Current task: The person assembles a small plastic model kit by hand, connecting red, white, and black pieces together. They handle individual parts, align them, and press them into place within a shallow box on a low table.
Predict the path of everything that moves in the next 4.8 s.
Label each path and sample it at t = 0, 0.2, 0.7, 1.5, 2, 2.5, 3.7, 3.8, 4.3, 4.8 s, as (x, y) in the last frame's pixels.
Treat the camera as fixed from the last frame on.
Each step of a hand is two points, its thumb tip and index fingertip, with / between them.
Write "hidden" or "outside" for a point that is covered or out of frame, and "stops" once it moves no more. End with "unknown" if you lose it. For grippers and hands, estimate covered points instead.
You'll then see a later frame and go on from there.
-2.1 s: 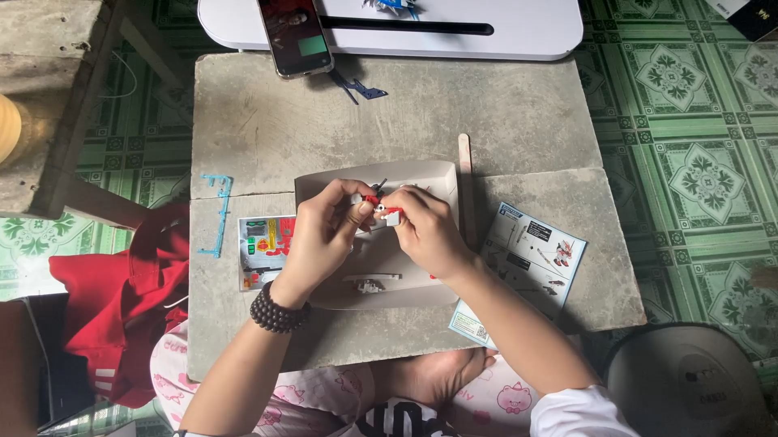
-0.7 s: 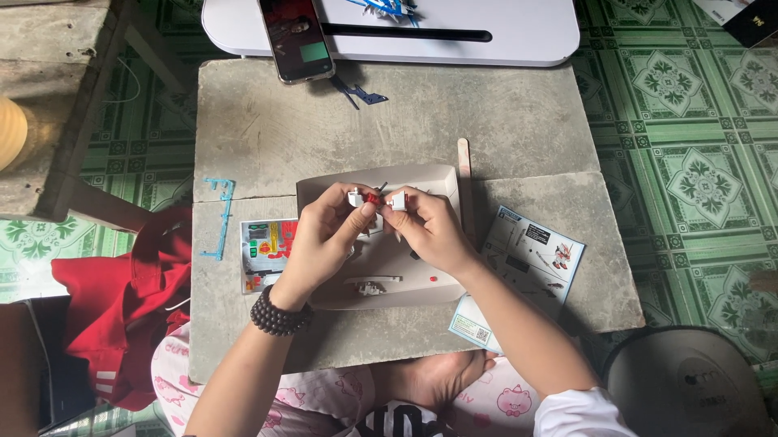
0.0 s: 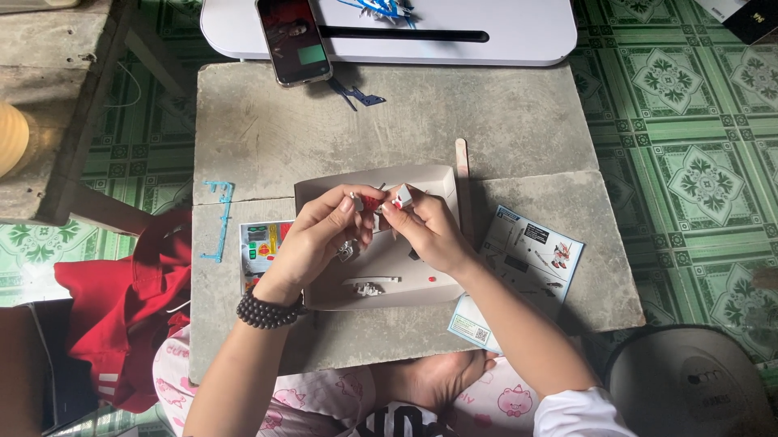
red and white model limb: (363, 204) (366, 206) (364, 206) (366, 210) (360, 205) (352, 191) (354, 188) stops
red and white model limb: (400, 199) (404, 201) (401, 203) (404, 192) (406, 200) (389, 190) (386, 186) stops
left hand: (349, 198)/(380, 194) (357, 207)/(382, 197) (357, 205)/(380, 196) (346, 195)/(366, 220) (347, 188)/(366, 186) (352, 195)/(349, 171) (360, 201)/(352, 171) (358, 201)/(348, 168) (360, 200)/(346, 168) (358, 201)/(344, 163)
right hand: (386, 205)/(379, 221) (376, 205)/(369, 219) (382, 204)/(375, 216) (401, 207)/(395, 217) (417, 195)/(386, 216) (392, 210)/(374, 199) (396, 192)/(376, 193) (395, 191)/(375, 189) (394, 191)/(379, 171) (391, 192)/(382, 159)

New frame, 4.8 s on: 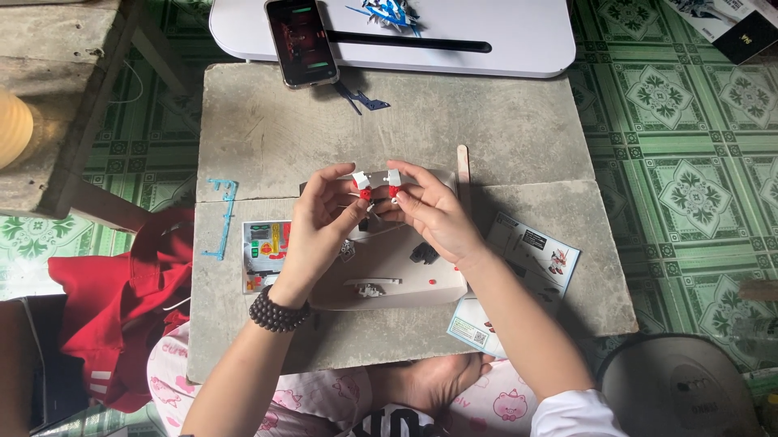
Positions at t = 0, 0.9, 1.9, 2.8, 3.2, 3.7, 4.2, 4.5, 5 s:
red and white model limb: (362, 187) (362, 188) (362, 188) (363, 188) (366, 187) (367, 188) (357, 180) (373, 190) (384, 223)
left hand: (364, 202)/(351, 164) (365, 202)/(349, 164) (363, 201)/(348, 180) (365, 202)/(353, 182) (365, 205)/(355, 184) (365, 203)/(357, 182) (351, 196)/(353, 177) (367, 202)/(366, 183) (373, 229)/(382, 216)
right hand: (397, 194)/(388, 162) (397, 190)/(388, 175) (396, 193)/(398, 173) (397, 194)/(402, 172) (399, 191)/(404, 173) (399, 191)/(400, 173) (402, 194)/(396, 176) (396, 196)/(390, 181) (407, 191)/(403, 185)

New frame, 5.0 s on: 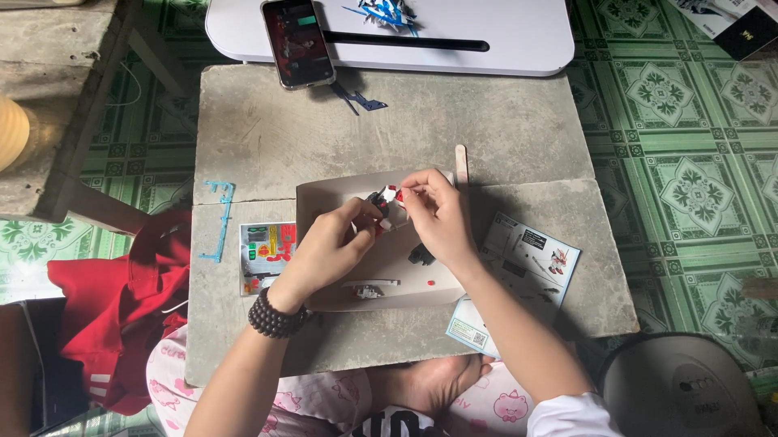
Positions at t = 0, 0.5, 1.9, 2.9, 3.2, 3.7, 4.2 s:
red and white model limb: (382, 225) (379, 224) (360, 250) stops
left hand: (371, 231)/(380, 218) (371, 224)/(377, 217) (322, 255)/(314, 246) (356, 215)/(356, 214) (346, 223)/(353, 217) (356, 220)/(357, 216) (363, 226)/(355, 224)
right hand: (405, 192)/(401, 187) (396, 198)/(394, 193) (377, 231)/(374, 212) (369, 227)/(362, 201) (381, 215)/(365, 192) (378, 220)/(368, 199) (380, 217)/(374, 195)

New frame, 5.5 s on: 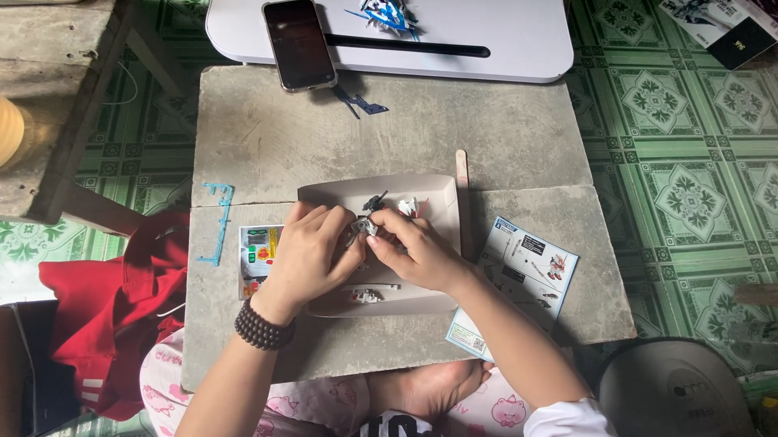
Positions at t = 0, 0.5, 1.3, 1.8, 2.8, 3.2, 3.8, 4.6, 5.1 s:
white and black model torso: (362, 227) (363, 226) (350, 215) (345, 216) (363, 239) (363, 239) hidden hidden hidden
small white armor piece: hidden hidden (393, 202) (391, 202) (378, 225) (372, 234) (373, 223) (353, 211) (356, 219)
left hand: (361, 241)/(350, 232) (366, 239)/(350, 236) (348, 220)/(359, 205) (341, 217)/(363, 200) (351, 224)/(345, 211) (316, 264)/(311, 266) (369, 237)/(369, 225) (352, 219)/(351, 205) (356, 228)/(354, 216)
right hand: (373, 240)/(367, 231) (379, 231)/(371, 229) (401, 205)/(377, 204) (402, 205)/(378, 200) (382, 228)/(376, 223) (381, 236)/(375, 233) (379, 222)/(375, 219) (434, 291)/(433, 285) (440, 287)/(432, 282)

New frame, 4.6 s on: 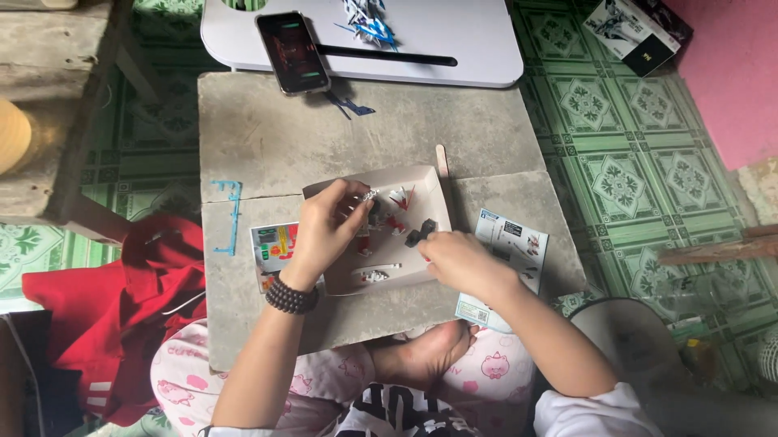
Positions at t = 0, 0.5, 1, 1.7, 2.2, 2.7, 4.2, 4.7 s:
small white armor piece: (368, 197) (371, 203) (370, 206) (375, 207) (382, 208) (391, 214) stops
left hand: (368, 203)/(367, 191) (372, 210)/(369, 200) (368, 208)/(378, 206) (363, 197)/(383, 213) (370, 203)/(388, 215) (382, 211)/(388, 219) (388, 213)/(387, 210) (405, 221)/(399, 218)
right hand: (433, 265)/(430, 261) (436, 263)/(428, 260) (401, 255)/(403, 253) (389, 206)/(387, 201) (393, 204)/(389, 201) (402, 209)/(397, 209) (392, 219)/(393, 194) (392, 218)/(385, 201)

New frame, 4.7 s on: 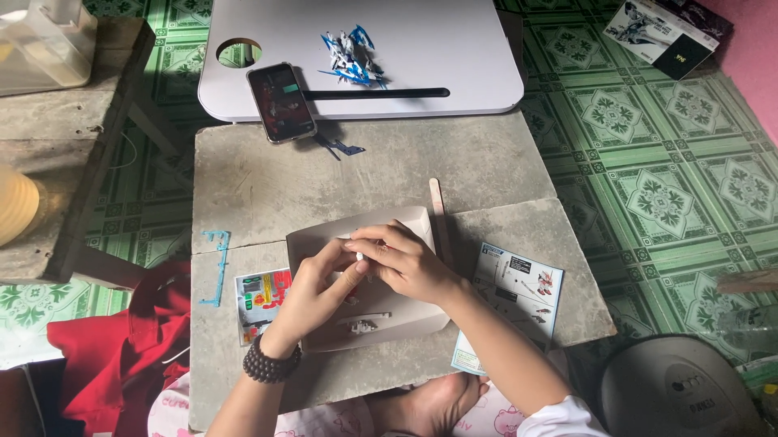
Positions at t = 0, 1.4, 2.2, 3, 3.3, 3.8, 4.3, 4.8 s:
small white armor piece: (360, 255) (338, 244) (335, 239) (350, 245) stops
left hand: (371, 268)/(368, 262) (334, 247)/(345, 240) (335, 245)/(343, 238) (351, 251)/(358, 239) (351, 251)/(356, 239) (353, 255)/(358, 241) (352, 253)/(356, 242) (349, 253)/(348, 244)
right hand: (359, 264)/(349, 246) (434, 287)/(433, 296) (438, 283)/(433, 290) (365, 253)/(361, 248) (361, 252)/(360, 245) (362, 258)/(362, 248) stops

